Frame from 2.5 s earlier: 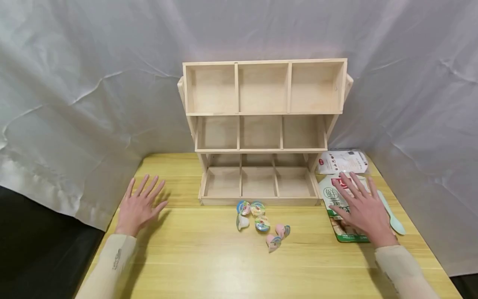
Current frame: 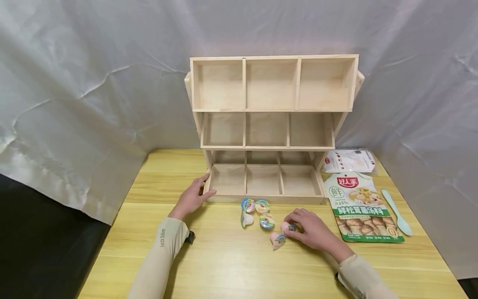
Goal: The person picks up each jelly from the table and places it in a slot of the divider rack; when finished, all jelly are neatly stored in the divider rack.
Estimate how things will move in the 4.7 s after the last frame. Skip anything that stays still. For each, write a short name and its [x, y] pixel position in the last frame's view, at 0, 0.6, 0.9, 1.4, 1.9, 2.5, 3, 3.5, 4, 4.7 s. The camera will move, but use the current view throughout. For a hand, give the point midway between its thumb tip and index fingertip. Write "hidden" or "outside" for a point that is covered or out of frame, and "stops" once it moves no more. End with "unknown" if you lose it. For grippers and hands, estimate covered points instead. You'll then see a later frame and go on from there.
pink jelly cup: [288, 228] [290, 223] [288, 214] [280, 199] [272, 192] [269, 186] [270, 187] [265, 185] [257, 179] [246, 174]
right hand: [285, 228] [287, 223] [285, 213] [276, 200] [269, 191] [268, 183] [267, 182] [263, 179] [257, 175] [242, 172]

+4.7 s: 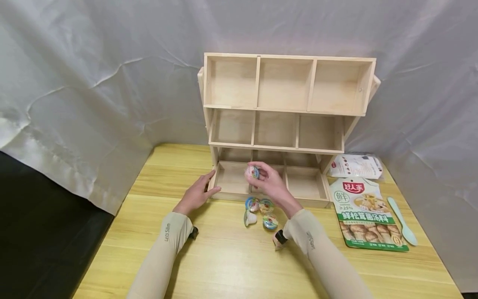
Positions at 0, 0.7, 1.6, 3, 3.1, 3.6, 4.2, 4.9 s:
pink jelly cup: [252, 173] [241, 166] [232, 167] [228, 173] stops
right hand: [248, 171] [238, 165] [227, 167] [225, 174] [225, 173] [230, 171] [270, 192] [281, 230]

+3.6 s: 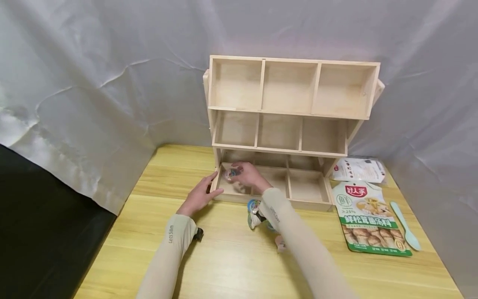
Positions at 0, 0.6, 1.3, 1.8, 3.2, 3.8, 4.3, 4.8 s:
pink jelly cup: [280, 243] [280, 243] [280, 243] [283, 243] [284, 241] [288, 224] [294, 216] [296, 212]
right hand: [233, 172] [272, 193] [283, 232] [281, 242] [281, 240] [284, 221] [291, 210] [292, 206]

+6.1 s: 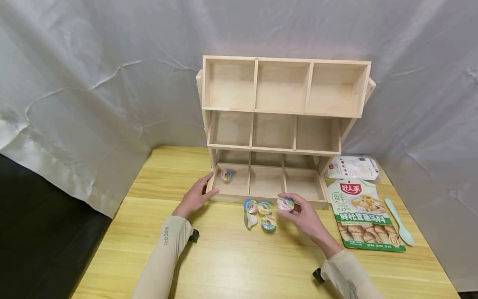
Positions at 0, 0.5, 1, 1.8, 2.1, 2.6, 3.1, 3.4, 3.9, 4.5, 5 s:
pink jelly cup: [285, 205] [271, 193] [257, 186] [246, 179] [243, 178] [238, 179] [238, 182] [238, 184] stops
right hand: [280, 204] [265, 194] [252, 187] [241, 178] [238, 178] [234, 180] [234, 184] [233, 186] [234, 186] [234, 185] [240, 184]

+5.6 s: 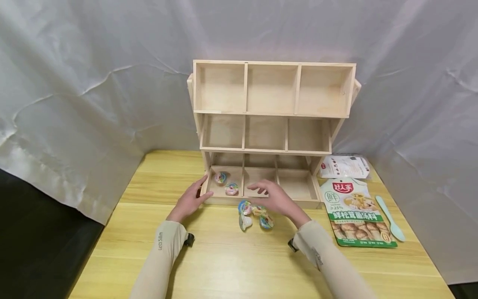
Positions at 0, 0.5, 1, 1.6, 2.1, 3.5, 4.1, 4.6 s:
yellow jelly cup: [266, 223] [266, 223] [266, 222] [266, 221] [267, 221] [260, 193] [257, 175] [255, 173]
right hand: [251, 195] [264, 214] [266, 223] [266, 224] [266, 224] [258, 195] [255, 176] [253, 175]

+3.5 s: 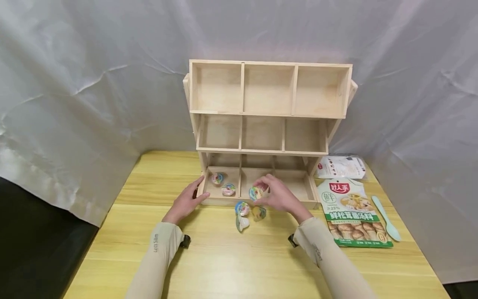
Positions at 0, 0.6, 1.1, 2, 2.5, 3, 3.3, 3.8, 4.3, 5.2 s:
yellow jelly cup: [257, 194] [254, 176] [252, 174] [250, 180] stops
right hand: [255, 196] [252, 177] [250, 176] [248, 182] [248, 181] [248, 181] [252, 182] [255, 201] [256, 211] [257, 215]

